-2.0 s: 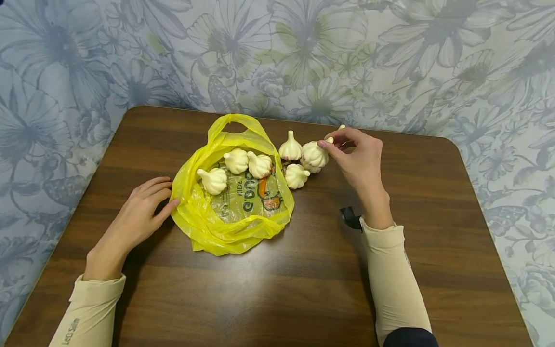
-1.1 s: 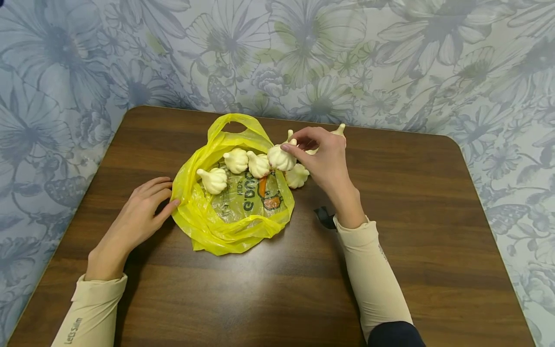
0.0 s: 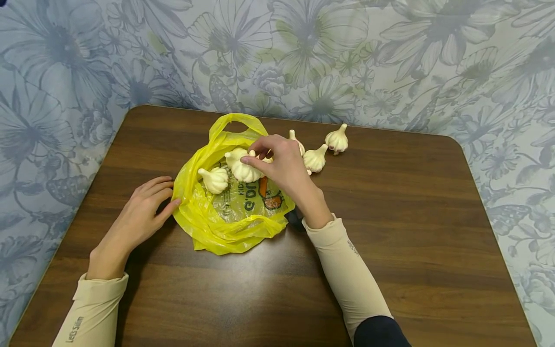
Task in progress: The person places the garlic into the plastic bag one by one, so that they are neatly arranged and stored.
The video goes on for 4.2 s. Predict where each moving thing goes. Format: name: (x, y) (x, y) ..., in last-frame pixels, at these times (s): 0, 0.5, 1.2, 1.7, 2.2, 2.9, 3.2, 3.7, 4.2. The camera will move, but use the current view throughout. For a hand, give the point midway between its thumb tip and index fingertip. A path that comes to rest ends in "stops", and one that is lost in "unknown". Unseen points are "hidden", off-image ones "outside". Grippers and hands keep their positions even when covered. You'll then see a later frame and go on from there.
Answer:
white garlic bulb: (246, 170) (244, 181) stops
right hand: (245, 157) (238, 171) (237, 174) (238, 167) (242, 163) (269, 166) (289, 166) (295, 167) (296, 170)

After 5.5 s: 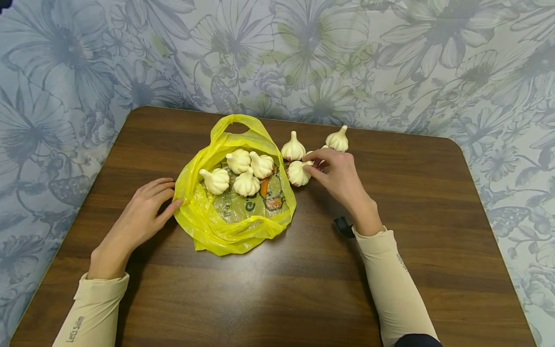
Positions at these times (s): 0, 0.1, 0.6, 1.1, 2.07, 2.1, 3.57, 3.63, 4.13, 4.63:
white garlic bulb: (299, 173) (299, 172) (300, 169) (296, 167) (274, 161) (273, 161) (236, 178) (235, 180) (229, 192) (228, 204)
right hand: (305, 165) (305, 163) (307, 159) (303, 158) (281, 150) (279, 149) (236, 168) (235, 169) (226, 182) (222, 195)

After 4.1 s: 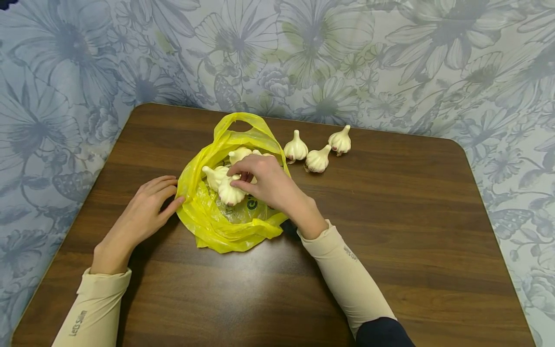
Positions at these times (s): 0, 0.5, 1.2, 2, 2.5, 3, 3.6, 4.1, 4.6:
white garlic bulb: (232, 191) (230, 202) (230, 206) stops
right hand: (229, 181) (224, 194) (223, 196) (230, 187) (244, 167) (278, 152) (312, 141) (338, 131) (332, 138)

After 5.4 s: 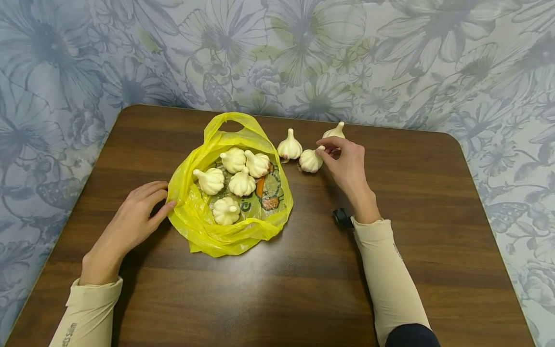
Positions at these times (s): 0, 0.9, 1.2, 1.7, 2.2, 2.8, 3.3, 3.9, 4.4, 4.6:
white garlic bulb: (311, 161) (314, 157) (315, 154) (313, 151) (302, 155) (292, 160) (271, 175) (265, 184) (271, 184) (273, 185)
right hand: (317, 146) (321, 142) (323, 139) (322, 136) (312, 139) (298, 147) (275, 164) (266, 171) stops

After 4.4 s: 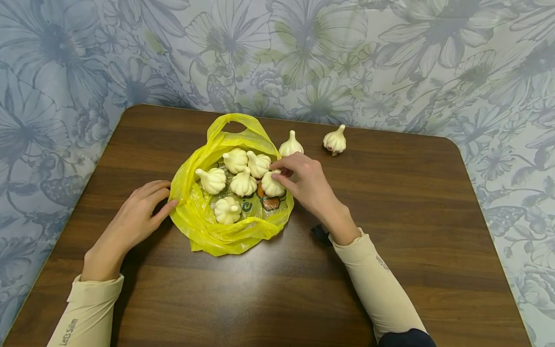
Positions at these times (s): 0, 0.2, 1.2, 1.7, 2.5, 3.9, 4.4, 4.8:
right hand: (271, 173) (271, 174) (275, 168) (291, 154) (341, 132) (342, 128) (342, 125) (337, 123)

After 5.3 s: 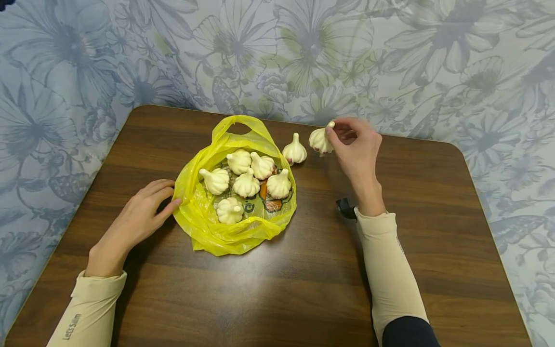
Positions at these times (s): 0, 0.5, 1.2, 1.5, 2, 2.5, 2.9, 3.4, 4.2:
white garlic bulb: (322, 140) (294, 153) (264, 174) (258, 182) (254, 203) (259, 211) (260, 211) (259, 211) (264, 207)
right hand: (331, 123) (304, 136) (267, 160) (260, 168) (249, 193) (250, 202) (251, 203) (252, 202) (256, 191)

